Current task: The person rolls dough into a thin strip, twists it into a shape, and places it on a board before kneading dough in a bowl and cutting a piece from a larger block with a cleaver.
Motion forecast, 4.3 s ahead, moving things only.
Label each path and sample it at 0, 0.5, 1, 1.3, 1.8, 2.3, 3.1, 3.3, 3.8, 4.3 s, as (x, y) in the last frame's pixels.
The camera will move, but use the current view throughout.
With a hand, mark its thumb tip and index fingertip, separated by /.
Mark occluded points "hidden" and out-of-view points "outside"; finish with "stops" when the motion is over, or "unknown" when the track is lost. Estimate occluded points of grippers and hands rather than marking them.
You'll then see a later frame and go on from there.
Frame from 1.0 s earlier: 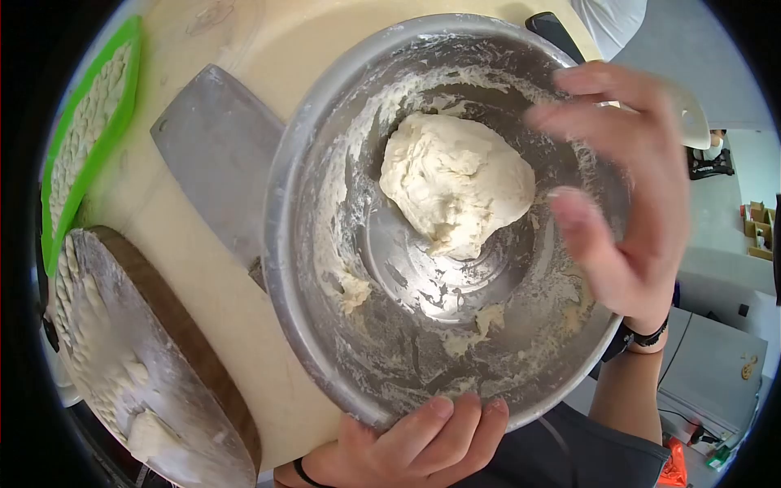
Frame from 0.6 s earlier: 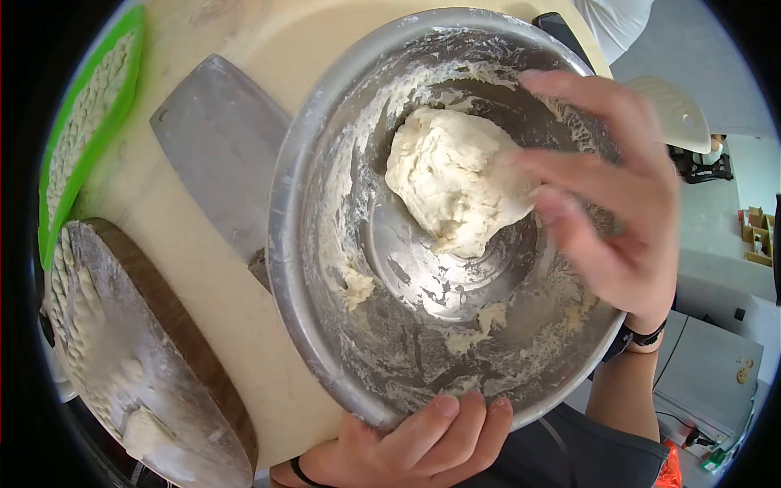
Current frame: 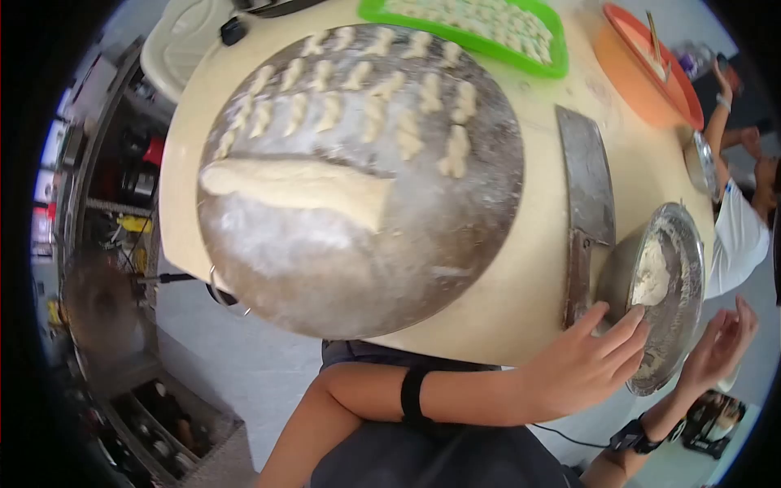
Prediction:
steel cleaver: (587, 213) (587, 213) (591, 223) (583, 244) (291, 321) (301, 310) (321, 306) (317, 314) (394, 329) (591, 211)
left hand: (617, 370)/(629, 348) (345, 292)/(332, 198) (347, 313)/(332, 220) (387, 339)/(401, 252) (257, 294)/(249, 222) (288, 278)/(295, 230) (308, 274)/(308, 254) (313, 282)/(310, 254) (278, 319)/(316, 252) (394, 253)/(374, 216)
right hand: (722, 316)/(740, 297) (485, 273)/(513, 218) (557, 264)/(589, 237) (565, 292)/(591, 251) (277, 443)/(298, 364) (275, 444)/(291, 342) (288, 439)/(301, 337) (292, 440)/(310, 326) (338, 440)/(384, 360) (549, 292)/(590, 230)

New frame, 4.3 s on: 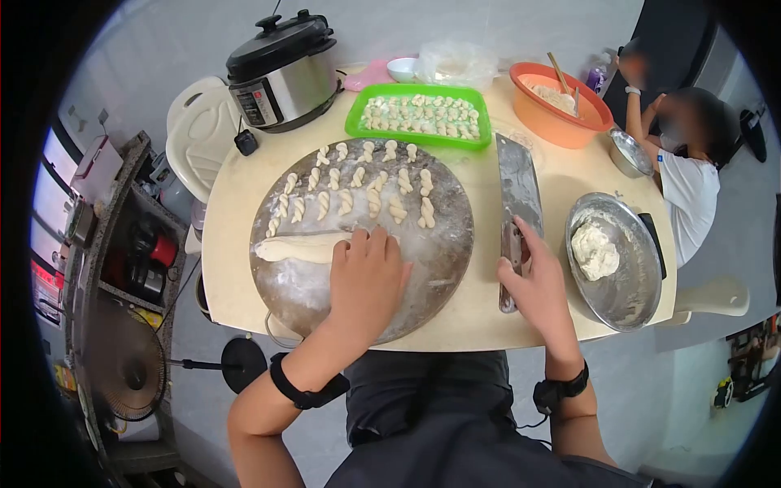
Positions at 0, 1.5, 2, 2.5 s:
small strip of dough: hidden (403, 238) (418, 253) (414, 249)
left hand: (404, 270)/(388, 248) (399, 246)/(408, 225) (383, 258)/(393, 239) (402, 285)/(410, 221)
right hand: (504, 265)/(519, 223) (419, 244)/(417, 224) (461, 253)/(460, 240) (425, 283)/(430, 231)

